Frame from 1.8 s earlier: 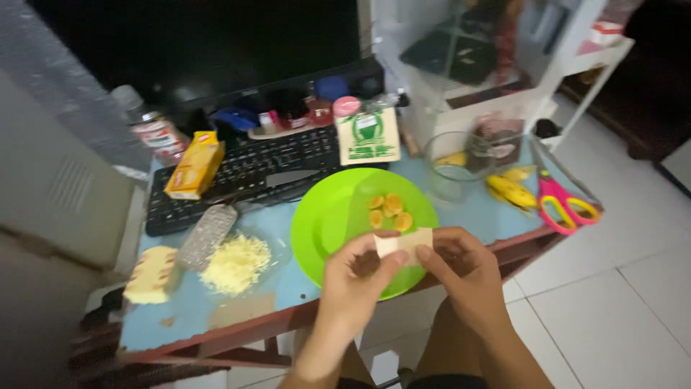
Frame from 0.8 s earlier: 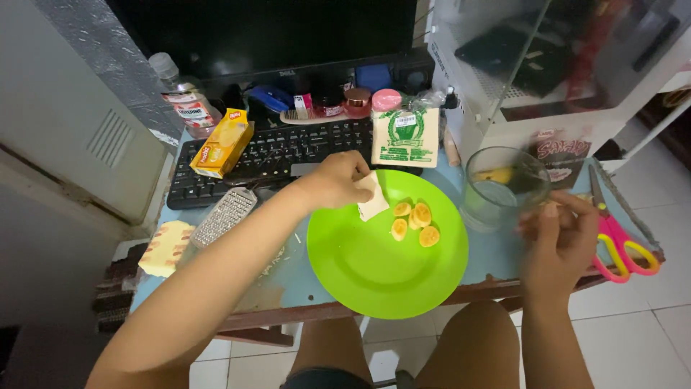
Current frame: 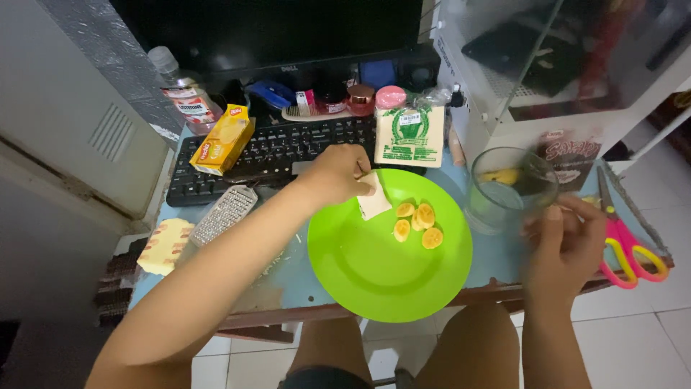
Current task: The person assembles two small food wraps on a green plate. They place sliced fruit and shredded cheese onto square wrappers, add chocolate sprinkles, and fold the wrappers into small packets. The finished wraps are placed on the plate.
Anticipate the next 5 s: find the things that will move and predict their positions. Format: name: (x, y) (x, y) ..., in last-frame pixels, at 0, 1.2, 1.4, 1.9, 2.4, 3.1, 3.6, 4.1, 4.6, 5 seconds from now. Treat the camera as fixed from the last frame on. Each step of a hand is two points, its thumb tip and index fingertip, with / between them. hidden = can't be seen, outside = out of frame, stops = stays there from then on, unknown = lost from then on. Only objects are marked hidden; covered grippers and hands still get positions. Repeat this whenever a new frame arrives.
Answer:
flat square wrapper sheet: hidden hidden hidden hidden (419, 121) (411, 89) (409, 78) (446, 189) (499, 346) (491, 352)
left hand: (369, 193)/(363, 173) (418, 114)/(421, 105) (419, 111)/(425, 104) (417, 111)/(424, 105) (416, 110)/(419, 104) (406, 66)/(407, 62) (409, 36)/(408, 33) (464, 262)/(493, 248) (438, 357)/(434, 295) (434, 365)/(429, 337)
right hand: (553, 210)/(560, 206) (550, 210)/(553, 205) (548, 210)/(552, 205) (550, 209)/(552, 204) (551, 210)/(553, 206) (549, 209)/(550, 204) (563, 216)/(580, 211) (540, 290)/(476, 243) (510, 360)/(512, 309) (496, 353)/(509, 312)

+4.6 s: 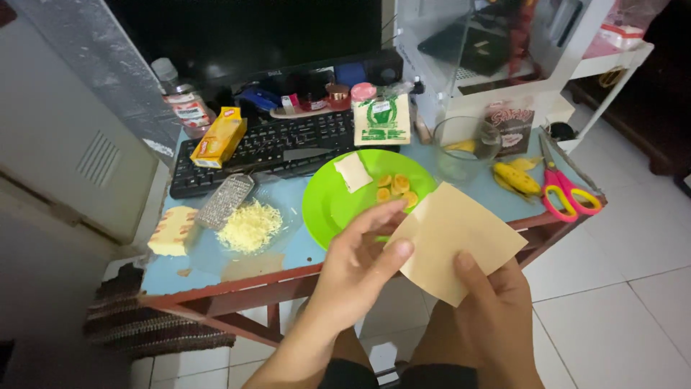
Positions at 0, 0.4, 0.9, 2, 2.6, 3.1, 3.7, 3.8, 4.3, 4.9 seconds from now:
flat square wrapper sheet: (453, 242) (445, 239) (399, 248) (275, 215) (339, 206) (343, 211) (349, 218) (350, 219) (361, 220) (361, 223)
left hand: (410, 247)/(403, 206) (405, 242)/(401, 225) (340, 237)/(343, 230) (256, 203)/(253, 191) (321, 209)/(324, 193) (324, 212)/(330, 198) (334, 222)/(333, 205) (337, 222)/(335, 206) (345, 221)/(345, 205) (349, 223)/(346, 202)
right hand: (465, 257)/(465, 227) (451, 246)/(460, 221) (419, 240)/(432, 224) (491, 230)/(496, 223) (470, 232)/(471, 223) (465, 235)/(468, 225) stops

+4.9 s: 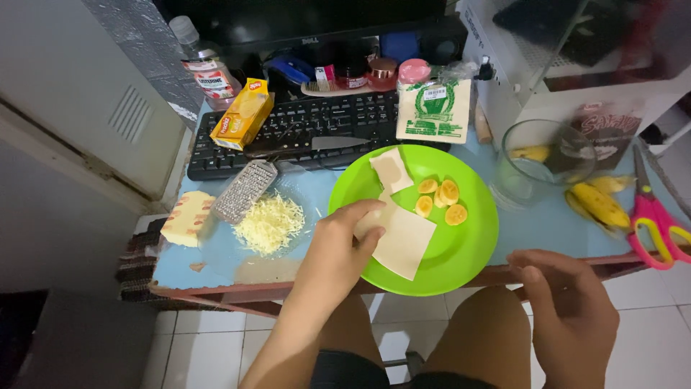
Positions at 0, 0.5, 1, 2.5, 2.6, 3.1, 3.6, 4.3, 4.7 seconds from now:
small folded wrap packet: (391, 171) (391, 171) (391, 171) (397, 178) (406, 196) (382, 272) (384, 303) (398, 168) (396, 136)
flat square wrapper sheet: (396, 237) (396, 234) (375, 244) stops
left hand: (381, 232)/(380, 204) (403, 266)/(396, 250) (380, 303)/(380, 282) (342, 252)/(336, 232) (349, 246)/(336, 219) (331, 286)/(332, 270) (334, 322)/(327, 313) (386, 175)/(385, 137) (392, 134)/(393, 108)
right hand: (527, 269)/(530, 256) (528, 272)/(532, 257) (452, 214)/(453, 190) (409, 189)/(404, 167) (412, 211)/(413, 185) (394, 268)/(405, 253) (392, 304)/(403, 279) (420, 168)/(419, 153) (414, 151)/(426, 130)

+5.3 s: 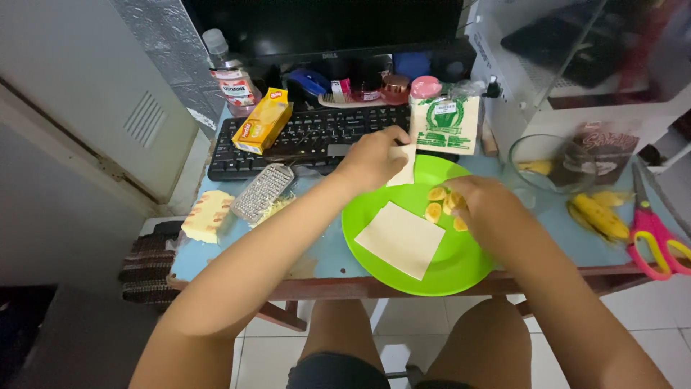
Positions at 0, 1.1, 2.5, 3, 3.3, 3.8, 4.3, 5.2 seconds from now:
banana slice: (450, 204) (450, 207) (391, 234) stops
banana slice: (461, 223) (461, 223) hidden hidden hidden (451, 231) (434, 231) (407, 251)
left hand: (403, 159)/(406, 139) (406, 305)/(402, 263) (387, 317)/(388, 292) (385, 314)/(386, 290) (386, 316)/(386, 290) (388, 313)/(389, 288) stops
right hand: (456, 209)/(447, 186) (451, 219)/(453, 199) (392, 230)/(398, 223) (392, 241)/(390, 222) (418, 229)/(410, 202) (459, 237)/(454, 219) (442, 235)/(447, 225) (415, 269)/(417, 242)

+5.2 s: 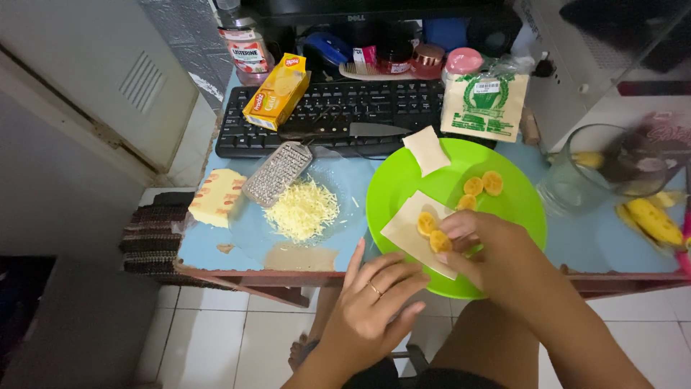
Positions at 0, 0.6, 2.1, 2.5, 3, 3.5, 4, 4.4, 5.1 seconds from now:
pinch of shredded cheese: hidden hidden hidden hidden hidden (294, 215) (342, 197) (435, 239) (433, 236)
left hand: (419, 306)/(423, 281) (420, 304)/(426, 279) (350, 280)/(351, 257) (275, 231)/(296, 211) (279, 226)/(293, 217) (278, 219)/(291, 212) (330, 201)/(339, 192) (424, 234)/(439, 239) (426, 222)/(437, 221)
right hand: (444, 259)/(446, 229) (442, 204)/(431, 188) (440, 193)/(436, 186) (480, 202)/(476, 184) (521, 211)/(524, 203) (521, 210)/(521, 205) (520, 212)/(520, 209) (519, 212)/(519, 209) (517, 221)/(525, 208)

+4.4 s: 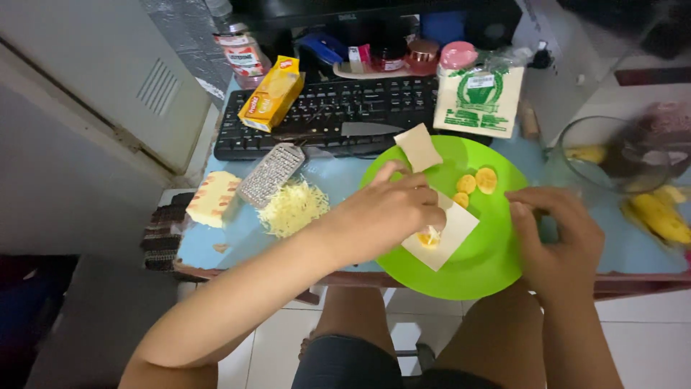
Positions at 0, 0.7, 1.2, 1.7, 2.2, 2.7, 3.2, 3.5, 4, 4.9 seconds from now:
pinch of shredded cheese: hidden hidden hidden hidden hidden hidden (296, 196) (386, 202) (428, 222) (424, 220)
left hand: (416, 227)/(431, 231) (419, 214)/(430, 213) (406, 227)/(427, 226) (402, 227)/(426, 224) (304, 201)/(309, 186) (296, 196)/(300, 196) (296, 192)/(295, 193) (379, 204)/(385, 200) (407, 211)/(433, 219) (389, 211)/(413, 200)
right hand: (517, 203)/(517, 201) (514, 213)/(521, 199) (474, 267)/(455, 250) (466, 257)/(450, 234) (465, 258)/(438, 232) (517, 226)/(506, 217) (515, 230)/(508, 218) (516, 230)/(508, 221) (512, 233)/(508, 220) (508, 240)/(495, 211)

